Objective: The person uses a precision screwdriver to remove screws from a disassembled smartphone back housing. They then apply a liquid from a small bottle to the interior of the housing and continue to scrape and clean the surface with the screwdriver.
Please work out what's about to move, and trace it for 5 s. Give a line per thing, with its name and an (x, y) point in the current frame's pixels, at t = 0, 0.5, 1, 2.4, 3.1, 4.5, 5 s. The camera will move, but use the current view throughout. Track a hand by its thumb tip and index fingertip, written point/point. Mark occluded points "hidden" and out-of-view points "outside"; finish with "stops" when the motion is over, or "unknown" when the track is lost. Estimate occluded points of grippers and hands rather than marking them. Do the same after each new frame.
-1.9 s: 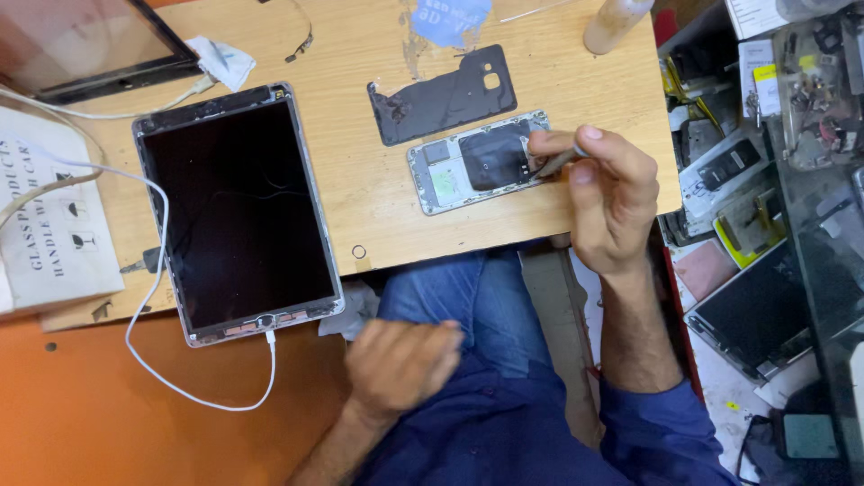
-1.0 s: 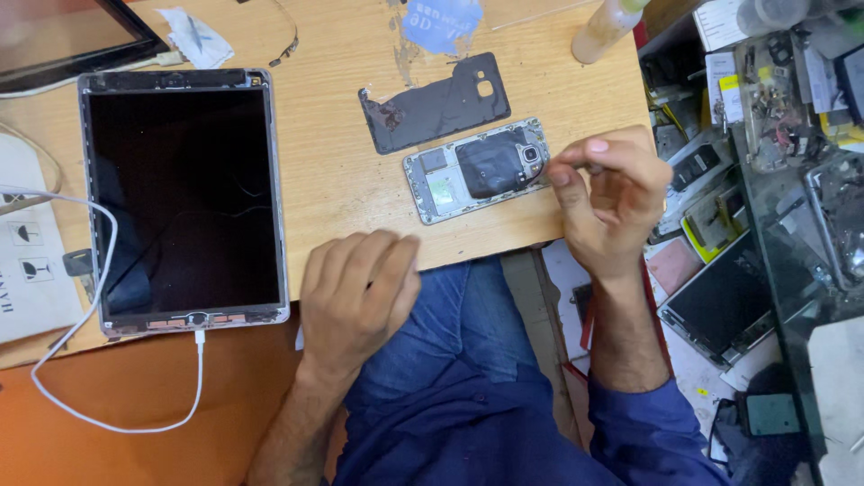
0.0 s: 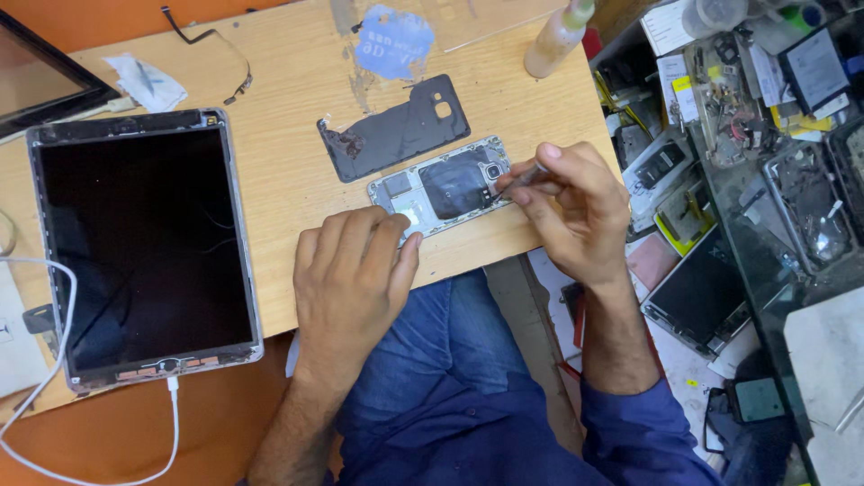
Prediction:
silver precision screwdriver: (522, 180) (572, 144) (581, 129) (529, 113) (536, 114) (538, 99) (539, 103)
left hand: (419, 241)/(402, 223) (497, 205)/(492, 197) (505, 194)/(500, 193) (405, 132)/(410, 112) (431, 249)/(423, 225) (428, 246)/(421, 225) (430, 238)/(426, 220)
right hand: (518, 191)/(551, 146) (548, 167)/(627, 114) (557, 146)/(639, 98) (519, 129)/(562, 78) (525, 119)/(554, 77) (523, 114)/(557, 67) (532, 116)/(573, 62)

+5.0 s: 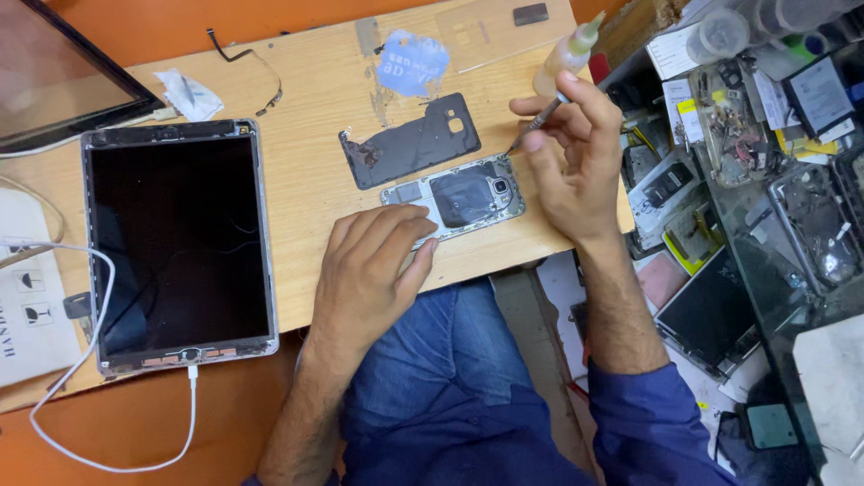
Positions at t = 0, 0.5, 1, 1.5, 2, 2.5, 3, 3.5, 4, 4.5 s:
silver precision screwdriver: (537, 121) (580, 111) (597, 104) (609, 101) (606, 103) (557, 118) (540, 136) (545, 128) (593, 106) (616, 123)
left hand: (434, 245)/(431, 227) (507, 166)/(497, 157) (501, 147)/(494, 147) (517, 141)/(507, 144) (498, 138)/(488, 130) (400, 149)/(387, 136) (495, 181)/(486, 166) (496, 160)/(484, 157) (501, 151)/(503, 139) (499, 160)/(494, 138)
right hand: (532, 134)/(566, 84) (572, 115)/(646, 69) (583, 103)/(664, 62) (597, 99)/(678, 62) (587, 104)/(667, 61) (540, 125)/(598, 80) (533, 144)/(568, 99) (530, 137)/(583, 89) (573, 110)/(657, 66) (601, 125)/(690, 93)

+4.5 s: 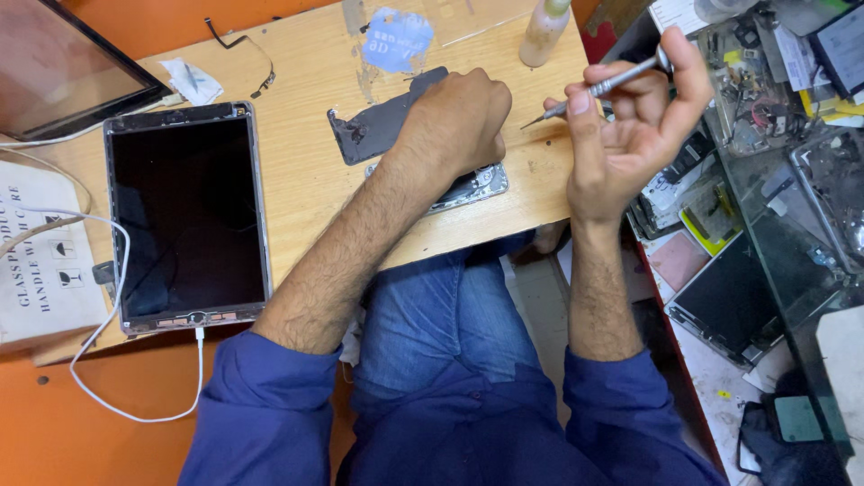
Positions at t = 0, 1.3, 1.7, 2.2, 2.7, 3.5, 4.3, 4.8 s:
silver precision screwdriver: (595, 90) (484, 100) (463, 103) (465, 110) (468, 107) (469, 114) (475, 109) (485, 94)
left hand: (488, 138)/(482, 116) (395, 197)/(384, 174) (411, 229)/(395, 197) stops
right hand: (580, 94)/(671, 54) (475, 114)/(511, 60) (455, 117)/(468, 63) (461, 122)/(461, 73) (471, 118)/(478, 70) (472, 126)/(477, 79) (462, 125)/(485, 65) (478, 120)/(514, 46)

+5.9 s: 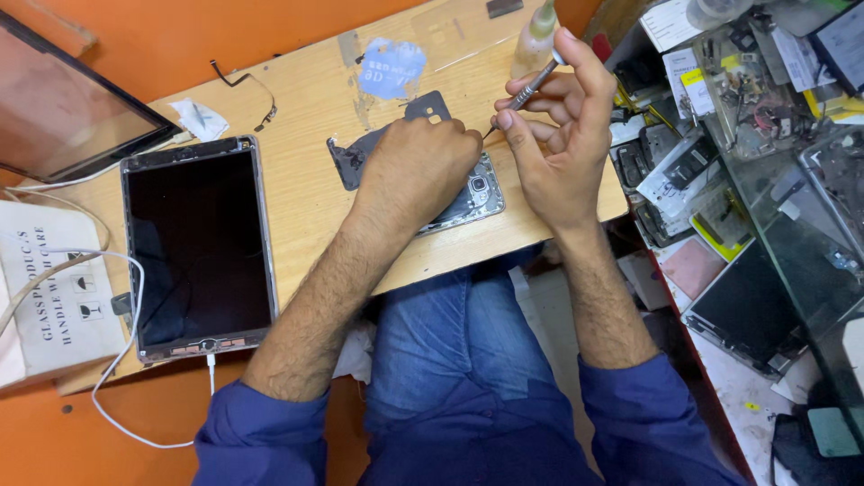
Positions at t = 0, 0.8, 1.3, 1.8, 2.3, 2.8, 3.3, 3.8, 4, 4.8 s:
silver precision screwdriver: (522, 96) (526, 96) (528, 97) (485, 120) (473, 127) (458, 137) (472, 122) (511, 137) (505, 137) (491, 152)
left hand: (459, 154)/(452, 156) (459, 164)/(452, 165) (456, 149)/(450, 135) (391, 148)/(381, 120) (412, 248)/(396, 209) (408, 244)/(387, 211) (444, 162)/(434, 157) (458, 161)/(455, 152) (463, 160)/(457, 146) (469, 170)/(461, 135)
right hand: (502, 113)/(564, 49) (507, 109)/(577, 50) (507, 111)/(580, 47) (475, 137)/(511, 73) (467, 143)/(485, 87) (454, 147)/(465, 101) (468, 136)/(487, 81) (506, 142)/(546, 91) (498, 146)/(529, 97) (494, 157)/(499, 128)

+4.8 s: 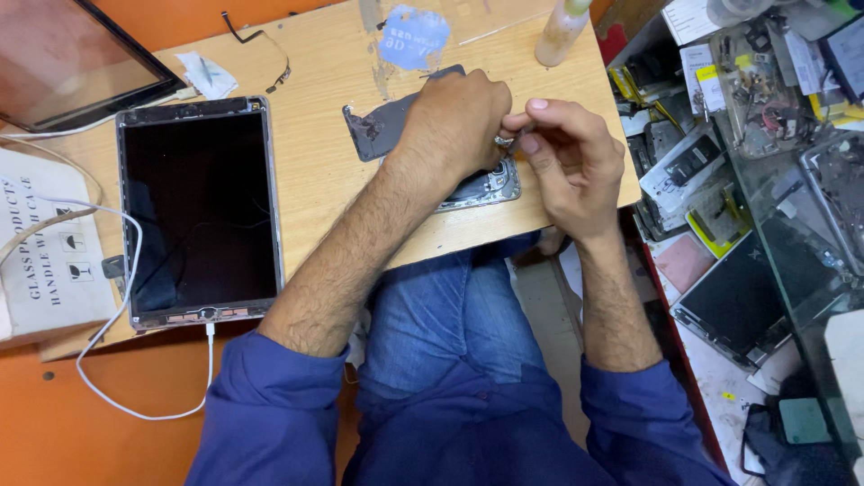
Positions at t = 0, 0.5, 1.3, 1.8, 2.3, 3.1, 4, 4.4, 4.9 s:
silver precision screwdriver: (524, 130) (521, 139) (523, 133) (530, 135) (537, 134) (539, 134) (539, 130) (581, 96) (607, 96)
left hand: (490, 152)/(486, 115) (408, 116)/(402, 99) (438, 186)/(427, 159) (447, 219)/(439, 186) (452, 221)/(442, 188) (457, 218)/(449, 185) (454, 219)/(443, 189) (480, 191)/(468, 182) (524, 147)/(520, 151)
right hand: (525, 136)/(537, 104) (515, 137)/(538, 101) (518, 130)/(541, 96) (522, 150)/(541, 113) (520, 145)/(550, 103) (539, 149)/(563, 102) (530, 150)/(570, 97) (566, 112)/(655, 51) (575, 116)/(662, 59)

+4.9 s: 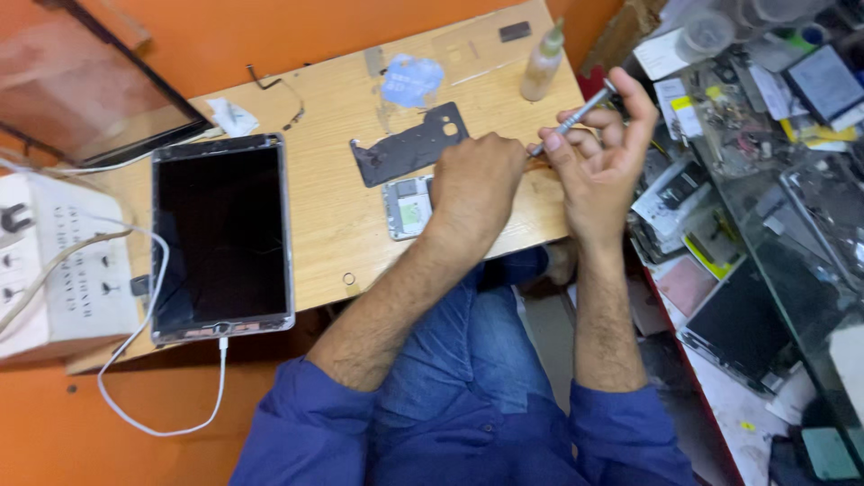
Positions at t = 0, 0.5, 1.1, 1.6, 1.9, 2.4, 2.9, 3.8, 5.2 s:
silver precision screwdriver: (572, 119) (570, 122) (573, 121) (543, 132) (517, 139) (518, 139) (494, 152) (537, 134) (493, 133)
left hand: (504, 167)/(500, 171) (500, 172)/(501, 171) (497, 177)/(499, 166) (482, 180)/(481, 170) (416, 223)/(410, 203) (419, 232)/(408, 203) (419, 232)/(407, 203) (472, 181)/(464, 169) (408, 140)/(400, 128)
right hand: (546, 137)/(616, 87) (549, 136)/(623, 90) (553, 133)/(627, 90) (528, 144)/(591, 92) (508, 155)/(549, 105) (508, 154)/(553, 106) (491, 160)/(508, 124) (518, 150)/(579, 96) (483, 157)/(518, 98)

